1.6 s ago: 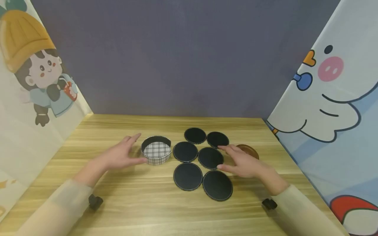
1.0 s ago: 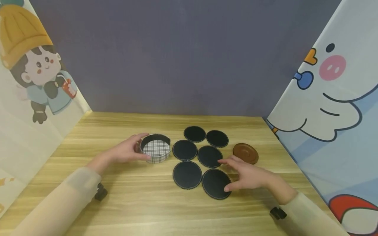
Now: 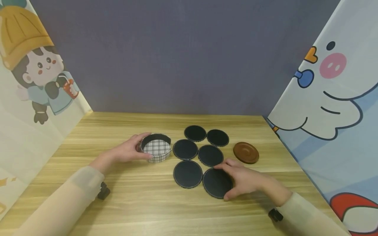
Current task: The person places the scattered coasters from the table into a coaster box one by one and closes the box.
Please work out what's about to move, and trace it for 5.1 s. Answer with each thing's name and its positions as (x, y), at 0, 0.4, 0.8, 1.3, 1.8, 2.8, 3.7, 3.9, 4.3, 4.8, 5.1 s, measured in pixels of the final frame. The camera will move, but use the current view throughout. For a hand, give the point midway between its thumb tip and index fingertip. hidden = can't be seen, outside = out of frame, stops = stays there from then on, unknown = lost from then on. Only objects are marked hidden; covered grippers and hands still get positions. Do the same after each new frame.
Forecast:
round black coaster: (218, 184) (220, 185) (220, 186) (221, 186) (219, 178) (210, 163) (193, 147) (190, 145) (182, 141) (173, 138) (167, 140)
right hand: (221, 185) (223, 187) (222, 188) (223, 188) (221, 179) (211, 164) (195, 147) (192, 145) (183, 140) (174, 138) (168, 139)

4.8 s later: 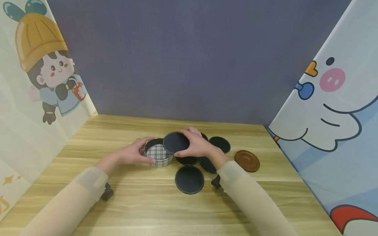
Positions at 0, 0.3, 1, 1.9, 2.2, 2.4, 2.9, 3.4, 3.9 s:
round black coaster: (176, 143) (170, 144) (163, 147) (160, 149) (158, 149) (158, 149) (158, 150) stops
right hand: (177, 143) (172, 144) (165, 146) (161, 147) stops

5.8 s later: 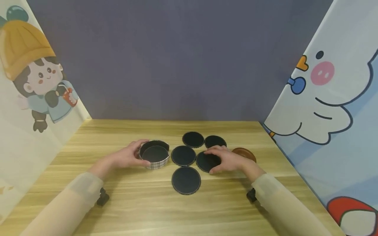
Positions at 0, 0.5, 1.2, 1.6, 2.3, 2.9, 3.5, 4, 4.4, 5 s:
round black coaster: (209, 162) (209, 162) (211, 165) (213, 167) (215, 174) (216, 175) (215, 174) (215, 174) (215, 175) (216, 171)
right hand: (209, 163) (209, 164) (211, 168) (214, 171) (216, 178) (218, 178) (217, 175) stops

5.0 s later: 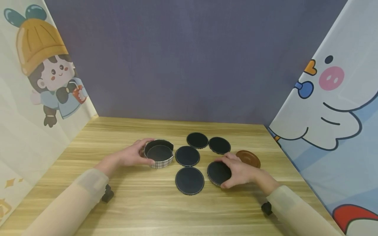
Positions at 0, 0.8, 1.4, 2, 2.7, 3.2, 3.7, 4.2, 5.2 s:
round black coaster: (220, 172) (212, 164) (203, 158) (194, 151) (179, 146) (169, 147) (161, 147) (156, 149) (156, 150)
right hand: (221, 175) (214, 164) (204, 158) (195, 150) (179, 145) (170, 146) (162, 147) (157, 148) (156, 151)

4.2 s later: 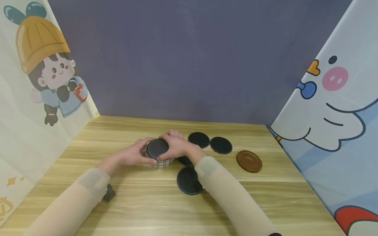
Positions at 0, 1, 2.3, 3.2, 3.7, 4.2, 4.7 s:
round black coaster: (191, 180) (191, 180) (191, 180) (191, 180) (191, 180) (199, 183) (203, 181)
right hand: (159, 148) (157, 150) (172, 150) (197, 171) (196, 185) (205, 187) (210, 186)

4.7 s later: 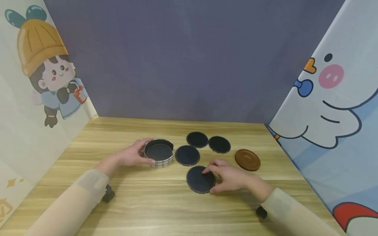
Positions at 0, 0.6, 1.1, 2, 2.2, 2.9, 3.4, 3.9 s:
round black coaster: (201, 180) (200, 179) (206, 178) (210, 177) (211, 177) (211, 178) (211, 178) (206, 172)
right hand: (208, 185) (200, 183) (206, 182) (211, 180) (211, 179) (211, 180) (210, 179) (206, 173)

